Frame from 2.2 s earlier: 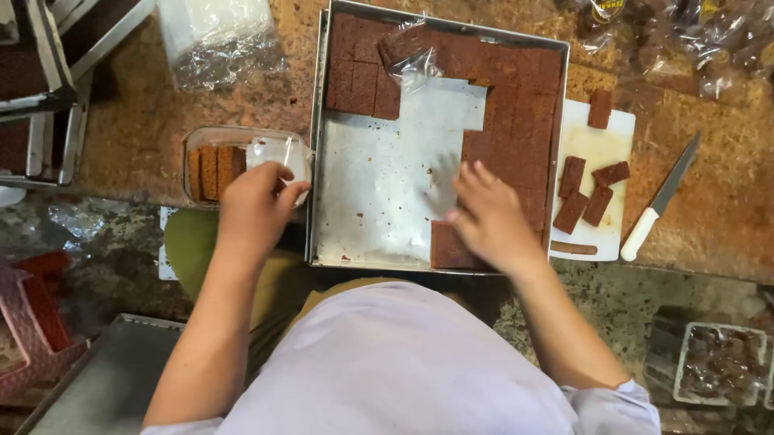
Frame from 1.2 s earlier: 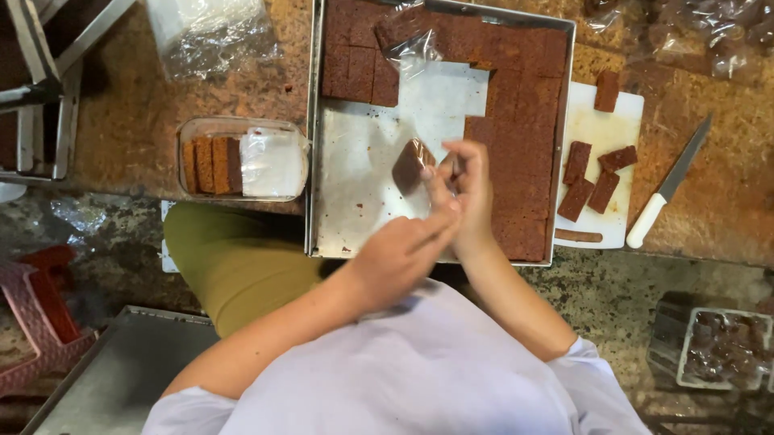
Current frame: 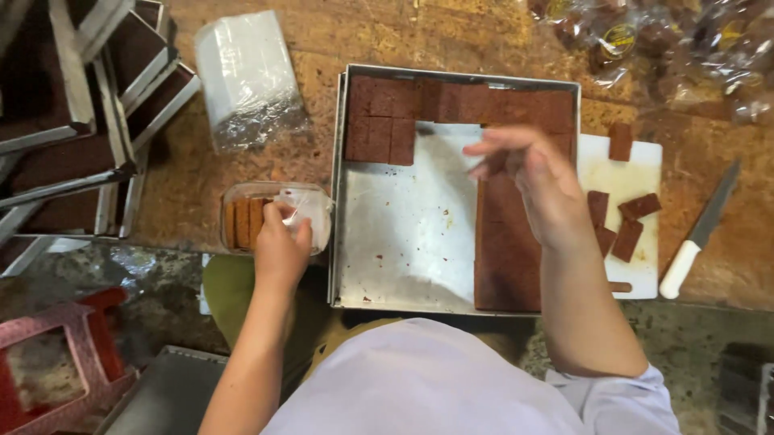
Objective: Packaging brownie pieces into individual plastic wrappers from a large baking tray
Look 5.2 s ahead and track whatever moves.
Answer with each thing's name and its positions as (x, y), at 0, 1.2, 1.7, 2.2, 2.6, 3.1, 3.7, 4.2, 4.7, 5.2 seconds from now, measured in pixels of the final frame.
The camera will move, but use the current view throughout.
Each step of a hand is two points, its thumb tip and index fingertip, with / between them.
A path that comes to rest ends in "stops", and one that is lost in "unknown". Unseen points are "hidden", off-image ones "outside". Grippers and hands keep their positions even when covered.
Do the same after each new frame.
brownie piece: (491, 191) (491, 191) (491, 191) (491, 191) (484, 179) (445, 235) (407, 240) (418, 248) (417, 245) (422, 235)
clear plastic wrapper: (302, 213) (298, 211) (301, 209) (305, 229) (386, 265) (400, 248) (406, 237) (415, 245) (415, 242) (420, 235)
left hand: (305, 223)/(288, 213) (302, 211)/(314, 212) (297, 210)/(310, 207) (310, 250)/(325, 252) (391, 289)/(394, 283) (393, 254)/(412, 241) (400, 254)/(413, 220) (397, 259)/(413, 227) (399, 259)/(412, 226) (414, 273)/(433, 244)

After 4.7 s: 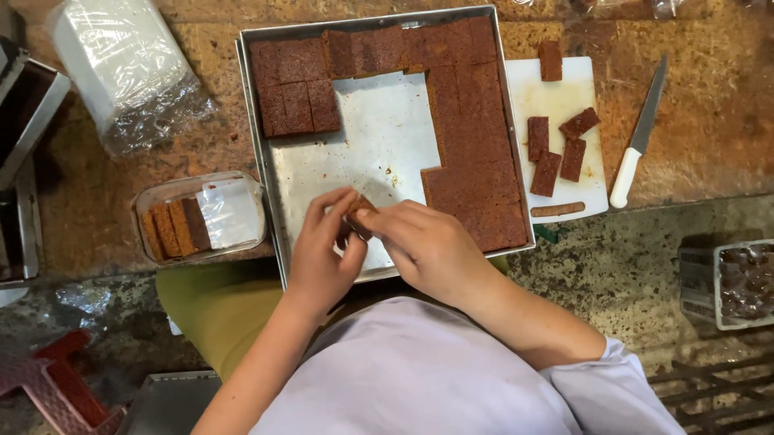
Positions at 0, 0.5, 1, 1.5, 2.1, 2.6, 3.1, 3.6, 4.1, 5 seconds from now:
brownie piece: (438, 188) (438, 188) (438, 188) (437, 188) (417, 170) (329, 230) (333, 215) hidden hidden hidden
brownie piece: (451, 237) (451, 237) (451, 237) (451, 237) (451, 237) (451, 237) (451, 237) (451, 237) (457, 212) (346, 215)
clear plastic wrapper: hidden hidden hidden (232, 203) (264, 213) (325, 223) (340, 213) hidden hidden hidden
clear plastic wrapper: hidden hidden hidden hidden hidden hidden hidden (234, 201) (233, 219) (337, 194)
left hand: (350, 232)/(354, 195) (366, 244)/(377, 209) (368, 264)/(387, 244) (255, 220)/(249, 223) (270, 235)/(278, 200) (328, 236)/(325, 200) (378, 274)/(394, 241) (254, 222)/(246, 219) (235, 225)/(235, 214) (335, 238)/(332, 192)
right hand: (380, 230)/(358, 226) (379, 219)/(376, 217) (383, 228)/(367, 223) (413, 198)/(422, 165) (421, 175)/(438, 147) (353, 248)/(329, 234) (359, 211)/(345, 181) (415, 217)/(418, 176) (450, 219)/(458, 189) (342, 237)/(323, 230)

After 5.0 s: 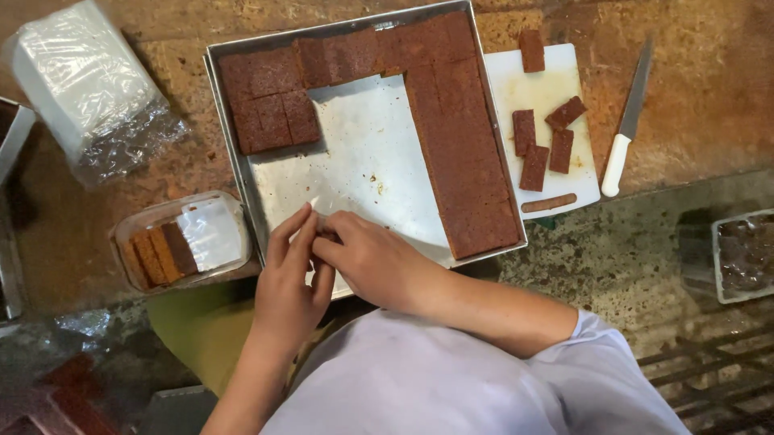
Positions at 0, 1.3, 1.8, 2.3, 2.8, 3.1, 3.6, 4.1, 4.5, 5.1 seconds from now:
brownie piece: hidden hidden (336, 115) (344, 135) (283, 227) (293, 212) hidden hidden hidden hidden
brownie piece: hidden hidden hidden (317, 173) (317, 173) (317, 173) (329, 167) (280, 230) (297, 201) hidden
brownie piece: hidden hidden (359, 247) (356, 232) stops
clear plastic wrapper: hidden hidden hidden (217, 233) (273, 215) (285, 212) hidden hidden hidden hidden
clear plastic wrapper: hidden hidden hidden hidden hidden hidden (212, 229) (275, 217) (304, 204) hidden
left hand: (319, 255)/(311, 210) (354, 277)/(359, 253) (332, 276)/(336, 255) (237, 244)/(239, 243) (283, 247)/(271, 204) (345, 269)/(350, 239) (237, 243)/(236, 245) (269, 247)/(268, 201) (338, 266)/(342, 237) (225, 249)/(231, 242)
right hand: (325, 255)/(306, 249) (225, 87)/(242, 63) (300, 213)/(289, 182) (351, 142)/(351, 124) (295, 239)/(283, 231) (313, 213)/(307, 190) (344, 163)/(335, 141) (307, 247)/(301, 242) (321, 206)/(320, 176) (354, 264)/(346, 217)

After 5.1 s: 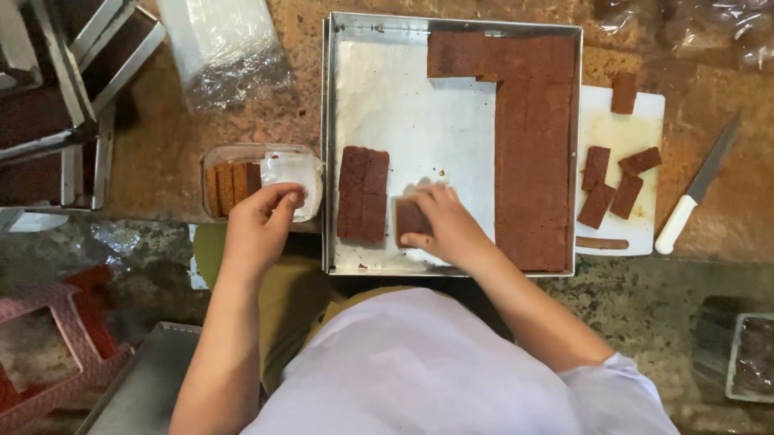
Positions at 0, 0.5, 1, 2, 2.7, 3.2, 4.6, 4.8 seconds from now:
brownie piece: (410, 221) (375, 202) (367, 188) hidden hidden hidden hidden hidden
brownie piece: (376, 172) (376, 172) (361, 179) (335, 191) hidden hidden hidden hidden
brownie piece: (353, 169) (353, 169) (353, 169) (353, 169) (353, 169) (374, 155) hidden hidden
brownie piece: (350, 215) (350, 215) (350, 215) (350, 215) (350, 215) (350, 215) (350, 215) (353, 257)
clear plastic wrapper: (291, 180) (372, 177) (370, 192) hidden hidden hidden hidden hidden
left hand: (296, 198)/(302, 193) (357, 212)/(368, 170) (420, 257)/(446, 227) (331, 213)/(344, 169) (304, 203)/(305, 194) (307, 200)/(306, 194) (298, 193)/(301, 185) (276, 194)/(281, 172)
right hand: (405, 247)/(407, 201) (368, 218)/(370, 210) (382, 187)/(381, 142) (356, 209)/(357, 193) (444, 87)/(444, 43) (375, 167)/(392, 147) (342, 245)/(350, 203) (359, 264)/(355, 237)

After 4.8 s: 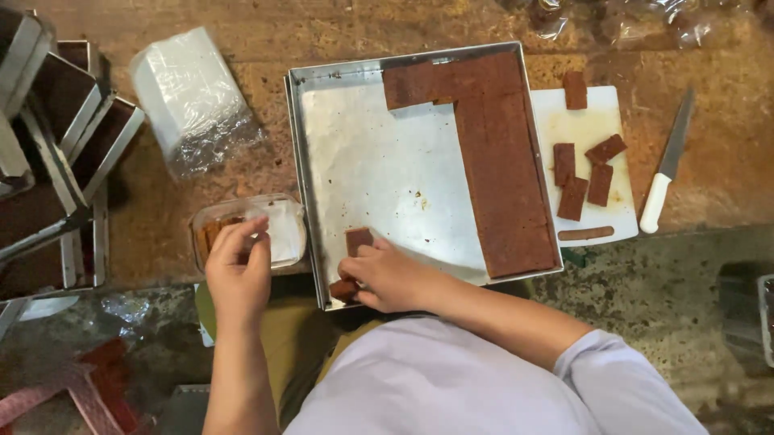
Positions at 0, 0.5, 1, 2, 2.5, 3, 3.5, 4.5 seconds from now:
brownie piece: (345, 289) (351, 240) (388, 183) (349, 223) (350, 257) hidden hidden hidden
brownie piece: (359, 240) (359, 240) (359, 240) (359, 240) (360, 250) (360, 258) (344, 236) hidden
clear plastic wrapper: (272, 226) (345, 227) (316, 211) (341, 225) (367, 252) hidden hidden hidden
clear plastic wrapper: hidden hidden hidden hidden hidden (273, 228) (328, 230) hidden
left hand: (263, 243)/(264, 221) (347, 265)/(340, 207) (325, 235)/(321, 185) (339, 246)/(335, 206) (386, 287)/(403, 258) (286, 240)/(285, 237) (329, 251)/(339, 209) (380, 288)/(386, 267)
right hand: (353, 295)/(346, 269) (331, 281)/(345, 219) (388, 187)/(383, 173) (358, 237)/(352, 219) (368, 247)/(355, 225) (359, 290)/(352, 241) (350, 254)/(348, 244) (398, 67)/(429, 43)

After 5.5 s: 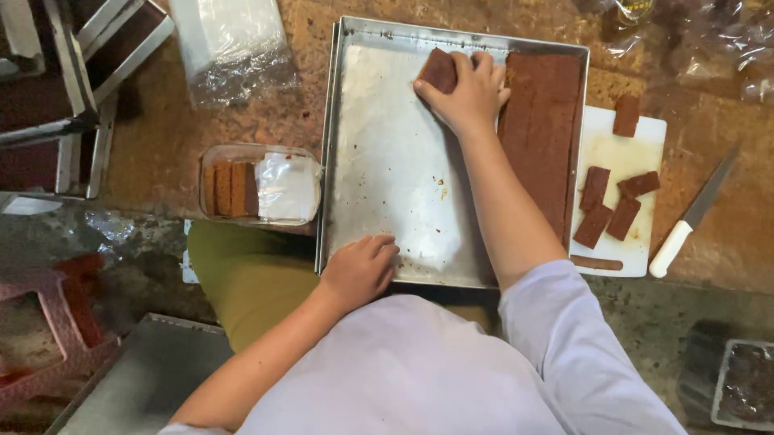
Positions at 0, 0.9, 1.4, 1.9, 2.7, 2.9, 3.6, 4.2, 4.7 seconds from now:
brownie piece: hidden (405, 187) (385, 201) (361, 189) hidden hidden hidden hidden hidden
brownie piece: hidden (369, 229) (369, 229) (371, 232) (373, 235) (388, 188) (370, 202) hidden hidden
brownie piece: hidden (341, 248) (341, 248) (341, 248) (341, 248) (341, 248) (341, 248) (341, 248) (361, 207)
clear plastic wrapper: hidden (287, 184) (355, 210) (355, 188) hidden hidden hidden hidden hidden
clear plastic wrapper: hidden hidden hidden hidden (291, 185) (325, 222) (362, 178) hidden hidden
left hand: (388, 266)/(393, 252) (298, 204)/(295, 197) (358, 209)/(359, 199) (376, 228)/(386, 201) (297, 211)/(309, 199) (317, 226)/(331, 202) (367, 210)/(374, 173) (314, 204)/(315, 193) (289, 190)/(286, 177)
right hand: (418, 86)/(451, 59) (407, 201)/(414, 184) (392, 219)/(414, 214) (387, 208)/(391, 187) (370, 254)/(366, 219) (398, 204)/(412, 180) (386, 221)/(369, 204) (401, 170)/(419, 118) (356, 218)/(359, 195)

